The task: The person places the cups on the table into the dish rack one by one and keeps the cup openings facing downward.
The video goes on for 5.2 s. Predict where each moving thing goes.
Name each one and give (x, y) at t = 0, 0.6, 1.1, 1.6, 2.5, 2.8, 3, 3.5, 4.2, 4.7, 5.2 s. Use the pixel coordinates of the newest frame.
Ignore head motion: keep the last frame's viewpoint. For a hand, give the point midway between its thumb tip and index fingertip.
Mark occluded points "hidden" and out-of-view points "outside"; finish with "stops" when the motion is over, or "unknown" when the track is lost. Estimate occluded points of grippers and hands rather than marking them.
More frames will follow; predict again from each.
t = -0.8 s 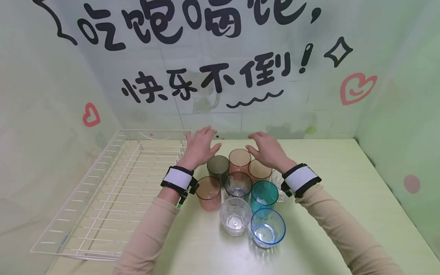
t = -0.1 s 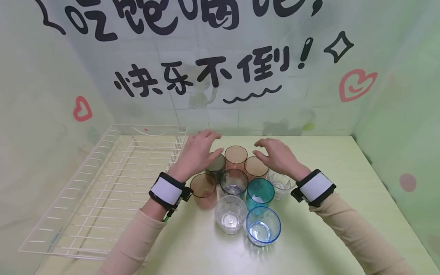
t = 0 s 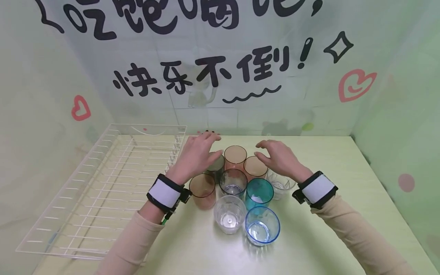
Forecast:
clear faceted glass cup: (280, 185) (280, 185) (280, 185) (277, 180) (277, 181) (277, 182) (278, 182) (281, 178) (287, 163) (279, 157) (262, 160)
left hand: (219, 144) (219, 155) (217, 163) (220, 165) (219, 168) (219, 168) (219, 169) (218, 167) (218, 169) (221, 167) (230, 162)
right hand: (252, 150) (262, 157) (271, 161) (271, 170) (274, 172) (274, 172) (274, 173) (279, 170) (290, 155) (281, 149) (263, 153)

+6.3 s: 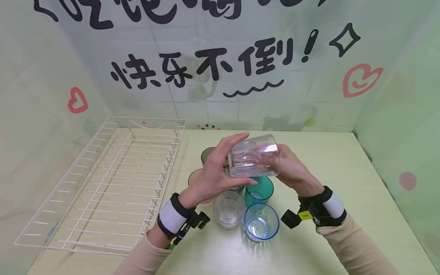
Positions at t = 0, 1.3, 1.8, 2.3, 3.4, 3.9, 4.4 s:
clear faceted glass cup: (253, 157) (242, 159) (222, 149) (171, 137) (101, 155) (94, 170) (94, 178)
left hand: (247, 159) (237, 161) (218, 149) (170, 139) (102, 155) (92, 170) (94, 178)
right hand: (250, 155) (243, 157) (253, 154) (257, 153) (259, 154) (261, 157) (264, 157)

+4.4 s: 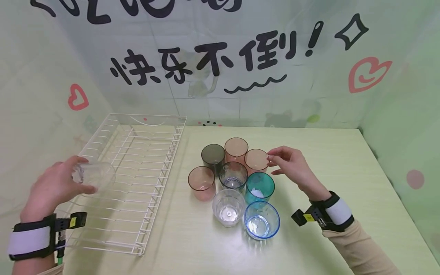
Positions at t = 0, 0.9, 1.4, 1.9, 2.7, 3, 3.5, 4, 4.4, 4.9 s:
clear faceted glass cup: (93, 176) (95, 195) (98, 193) (100, 190) (96, 194) (95, 194) (95, 192) (90, 190) stops
left hand: (94, 175) (92, 189) unknown
right hand: (265, 155) (273, 157) (274, 157) (275, 156) (273, 159) (273, 159) (273, 158) (273, 159) (273, 162) (274, 170)

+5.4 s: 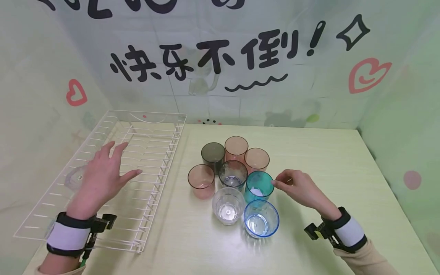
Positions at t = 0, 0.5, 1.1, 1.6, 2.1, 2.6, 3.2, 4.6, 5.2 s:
blue-rimmed transparent cup: (261, 219) (261, 219) (261, 219) (261, 219) (261, 219) (261, 219) (262, 223) (273, 216) (259, 190)
left hand: (133, 159) (157, 159) (168, 161) (171, 164) (171, 165) (172, 166) (170, 168) (171, 165) (182, 160)
right hand: (269, 182) (267, 193) (262, 207) (260, 211) (258, 210) (262, 211) (260, 210) (265, 202) (255, 176)

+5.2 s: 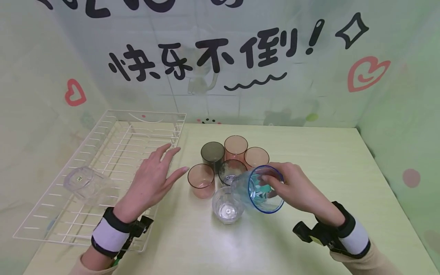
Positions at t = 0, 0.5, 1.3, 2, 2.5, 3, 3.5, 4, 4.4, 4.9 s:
blue-rimmed transparent cup: (258, 189) (247, 176) (233, 173) (231, 174) (231, 174) (228, 176) (218, 172) (188, 159) (156, 147) (127, 139)
left hand: (181, 159) (204, 159) (229, 171) (233, 174) (232, 175) (230, 177) (219, 174) (191, 159) (160, 146) (131, 141)
right hand: (255, 175) (245, 165) (237, 163) (230, 171) (226, 172) (225, 173) (228, 171) (235, 170) (240, 171) (243, 172)

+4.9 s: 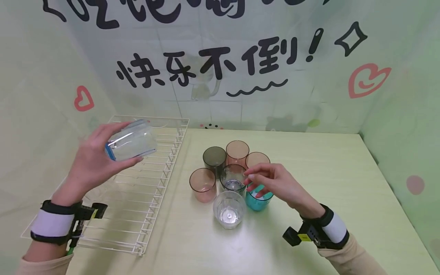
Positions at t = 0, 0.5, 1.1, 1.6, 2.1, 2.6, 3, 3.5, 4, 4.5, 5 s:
blue-rimmed transparent cup: (131, 141) (120, 145) (114, 149) (113, 151) (114, 154) (114, 158) (115, 161) (117, 166) stops
left hand: (135, 144) (122, 146) (115, 149) (113, 151) (115, 153) (116, 155) (118, 158) (121, 163) (121, 163) (120, 163) (119, 159)

